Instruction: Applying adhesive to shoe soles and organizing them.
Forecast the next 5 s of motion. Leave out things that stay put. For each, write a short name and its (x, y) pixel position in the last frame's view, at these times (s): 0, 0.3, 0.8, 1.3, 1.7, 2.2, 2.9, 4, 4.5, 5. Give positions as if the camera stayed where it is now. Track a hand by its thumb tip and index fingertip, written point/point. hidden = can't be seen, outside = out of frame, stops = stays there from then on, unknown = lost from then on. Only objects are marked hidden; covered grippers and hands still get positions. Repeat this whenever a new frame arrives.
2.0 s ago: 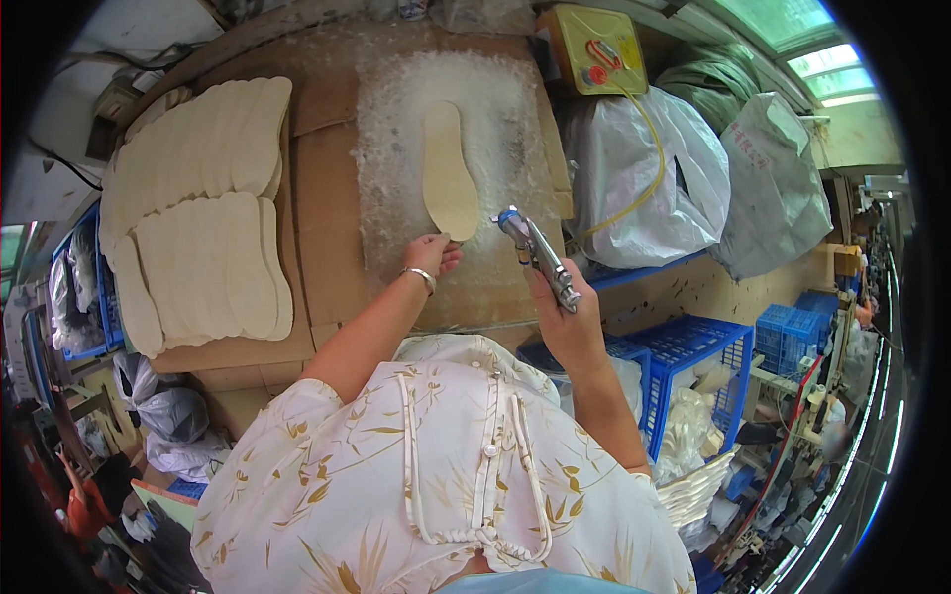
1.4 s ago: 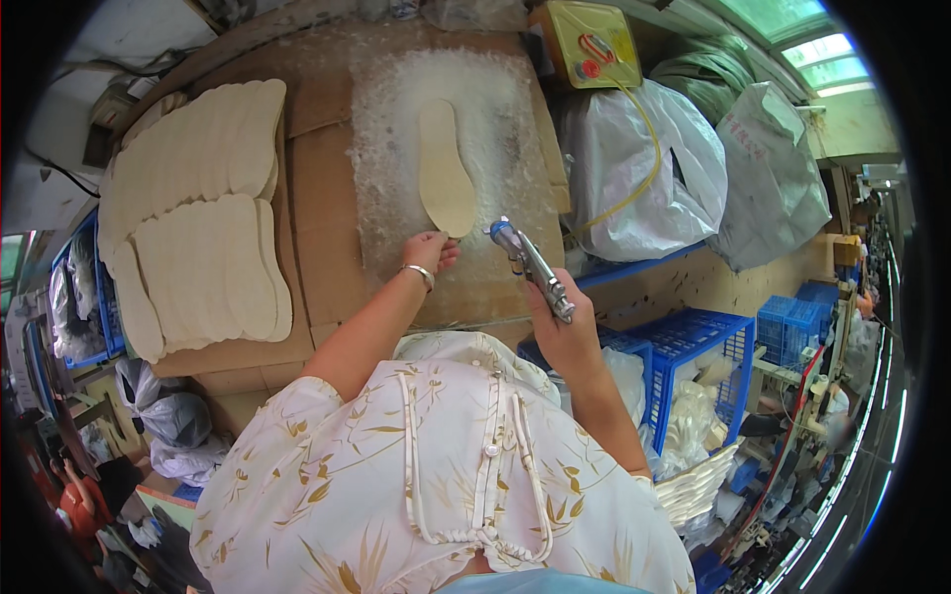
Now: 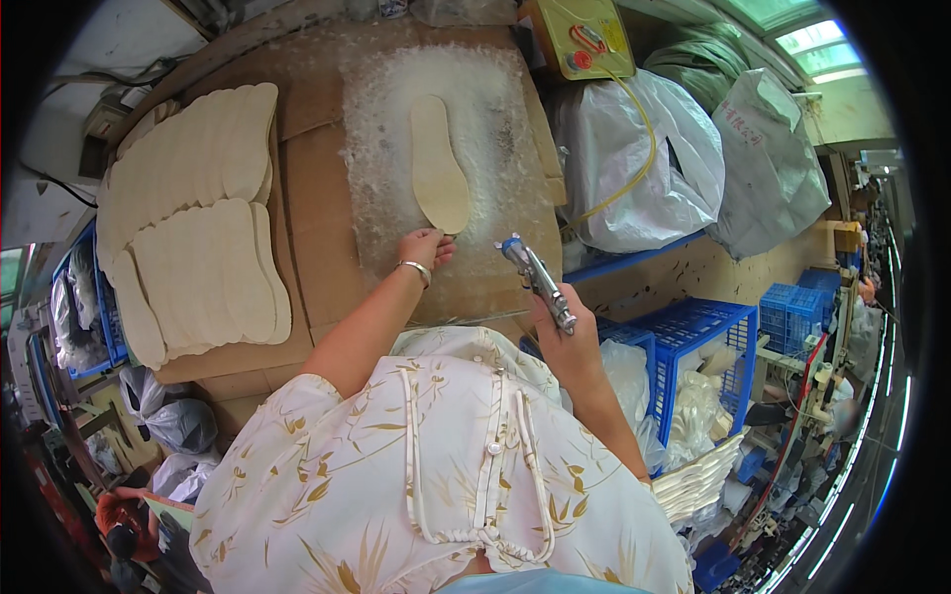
metal spray gun: (538, 279) (530, 286) (530, 298) (541, 298) (542, 303) (544, 282) (567, 273) (483, 257) (456, 286) (455, 294)
single cream insole: (437, 166) (437, 166) (437, 165) (437, 165) (437, 165) (436, 164) (437, 154) (132, 298) (153, 297) (137, 319)
left hand: (441, 231)/(442, 233) (440, 231)/(442, 233) (440, 231)/(442, 234) (437, 243)/(440, 233) (435, 246)/(441, 232) (437, 240)/(439, 232) (443, 209)/(442, 211) (143, 344)/(144, 340) (166, 356)/(172, 356) (202, 361)/(195, 345)
right hand: (530, 307)/(539, 300) (524, 311)/(535, 304) (527, 320)/(537, 314) (533, 322)/(542, 320) (536, 325)/(544, 323) (539, 302)/(548, 301) (560, 291)/(560, 287) (480, 276)/(482, 281) (451, 311)/(458, 313) (454, 315)/(459, 314)

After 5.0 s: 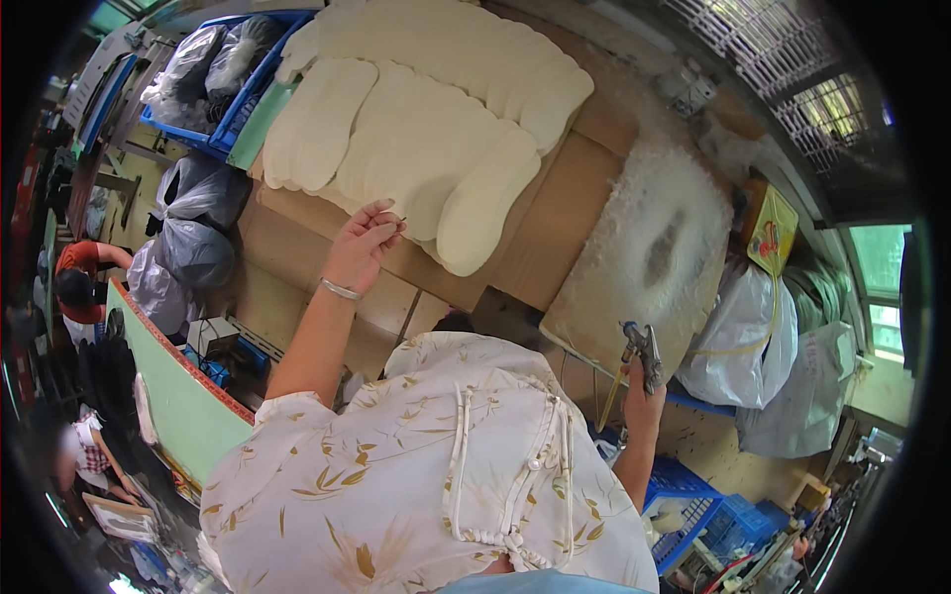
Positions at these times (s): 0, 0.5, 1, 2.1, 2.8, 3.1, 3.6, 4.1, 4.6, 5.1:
metal spray gun: (643, 350) (689, 354) (686, 308) (694, 323) stops
left hand: (387, 227)/(390, 206) (455, 293)/(450, 280) (504, 359)/(511, 351) (646, 417)/(651, 415) (620, 490)/(603, 504) (625, 518)/(609, 525) (603, 525)/(597, 513) (617, 492)/(608, 500) (616, 504)/(615, 490) (595, 516)/(608, 499)
right hand: (638, 364)/(632, 366) (683, 364)/(676, 369) (694, 308)/(695, 311) (651, 428)/(649, 426) (604, 506)/(609, 496) (606, 513)/(605, 509) (613, 505)/(597, 502) (605, 505)/(611, 500) (612, 497)/(599, 493) (610, 498)/(598, 497)

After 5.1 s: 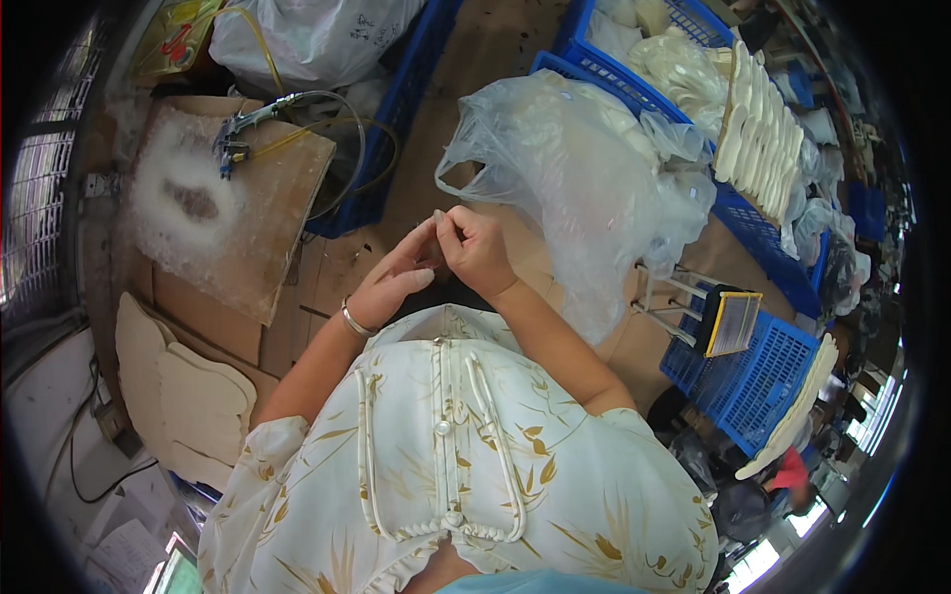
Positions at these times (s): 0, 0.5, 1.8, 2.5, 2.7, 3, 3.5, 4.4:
translucent plastic bag with red print: (565, 175) (565, 175) (565, 175) (650, 124) (652, 114) (629, 89) (606, 74) (564, 66)
left hand: (428, 277)/(442, 219) (400, 241)/(421, 215) (442, 231)/(401, 216) (591, 50)/(589, 57) (618, 44)/(604, 49) (638, 38)/(600, 41) outside/(570, 9) (515, 2)/(494, 14)
right hand: (438, 217)/(443, 231) (432, 241)/(425, 239) (512, 227)/(544, 202) (645, 107)/(646, 115) (575, 128)/(583, 123) (512, 116)/(550, 117) (535, 124)/(565, 122) (555, 182)/(592, 177)

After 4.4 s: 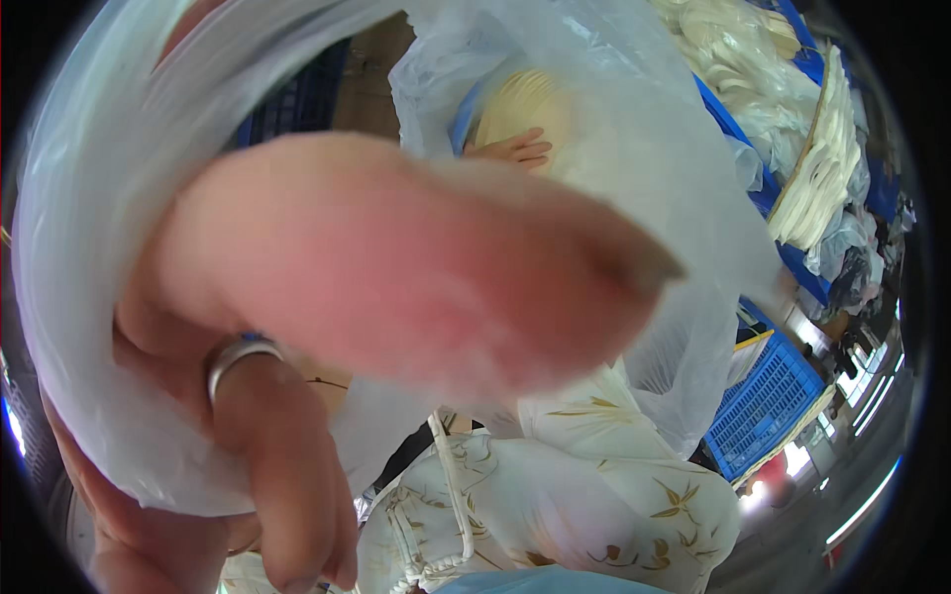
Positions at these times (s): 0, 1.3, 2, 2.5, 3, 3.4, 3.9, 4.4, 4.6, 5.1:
translucent plastic bag with red print: (572, 163) hidden (727, 301) (659, 259) (643, 230) (571, 147) (742, 256) (656, 246) stops
stack of cream insoles: (523, 119) (549, 136) hidden hidden (640, 345) (796, 332) (647, 231) (703, 250) (705, 230) (790, 316)
right hand: (539, 241)/(596, 233) (514, 163)/(573, 128) (672, 227)/(694, 181) (659, 275)/(672, 222) (596, 432)/(615, 352) (753, 424)/(768, 324) (635, 256)/(660, 223) (665, 283)/(716, 253) (644, 303)/(724, 260) (747, 339)/(780, 266)

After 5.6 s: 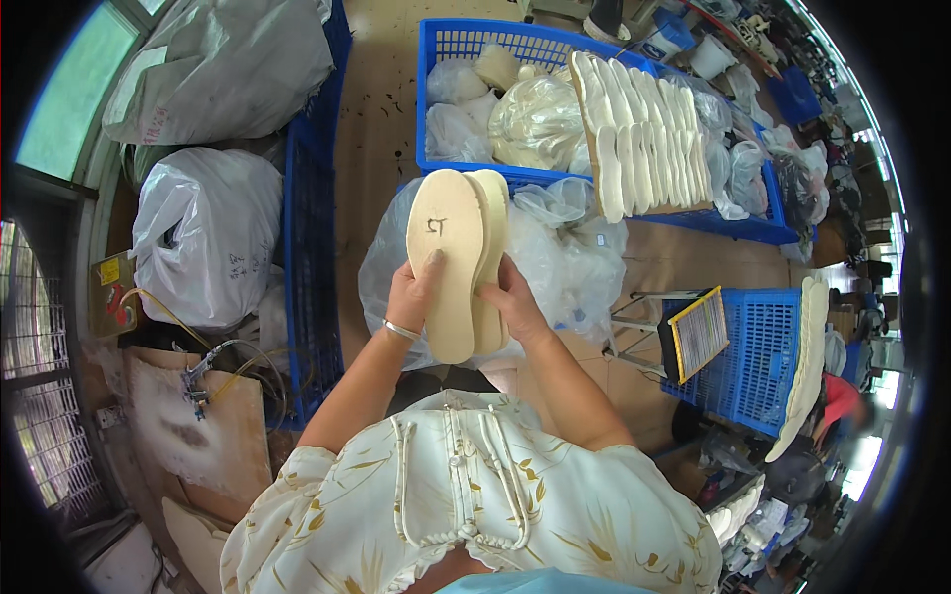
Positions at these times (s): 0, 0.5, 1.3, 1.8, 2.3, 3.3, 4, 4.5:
stack of cream insoles: (459, 264) (460, 274) (375, 293) (351, 303) (341, 307) (319, 311) (315, 318) (310, 326)
left hand: (439, 258)/(440, 251) (456, 282)/(436, 242) (314, 296)/(395, 254) (289, 302)/(356, 251) (286, 304)/(331, 260) (274, 321)/(295, 276) (272, 327)/(288, 279) (270, 340)/(288, 283)
right hand: (480, 288)/(486, 245) (438, 325)/(443, 269) (422, 333)/(421, 278) (401, 322)/(389, 276) (389, 324)/(371, 271) (374, 349)/(361, 320) (373, 354)/(354, 332) (367, 367)/(344, 343)

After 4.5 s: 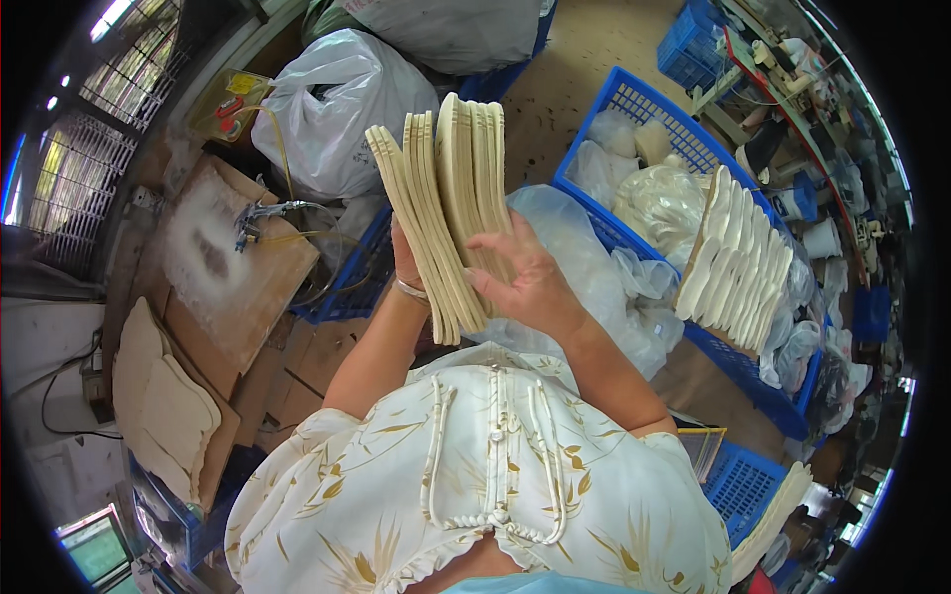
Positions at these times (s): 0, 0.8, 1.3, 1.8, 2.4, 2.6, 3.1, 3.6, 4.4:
stack of cream insoles: (450, 217) (449, 217) (438, 231) (364, 255) (197, 312) (168, 318) (144, 339) (107, 337) (128, 322)
smaller stack of cream insoles: hidden hidden hidden (303, 325) (206, 402) (208, 382) (157, 409) (98, 395) (96, 376)
left hand: (403, 206)/(447, 176) (395, 219)/(446, 195) (398, 249)/(425, 234) (285, 323)/(304, 302) (195, 407)/(201, 376) (205, 403)/(200, 378) (159, 420)/(157, 408) (90, 400)/(94, 391) (85, 382)/(87, 378)
right hand: (476, 277)/(475, 245) (471, 278)/(477, 217) (442, 262)/(483, 196) (375, 283)/(380, 237) (204, 335)/(203, 313) (183, 351)/(181, 335) (138, 322)/(142, 319) (108, 313)/(108, 309) (126, 308)/(129, 302)

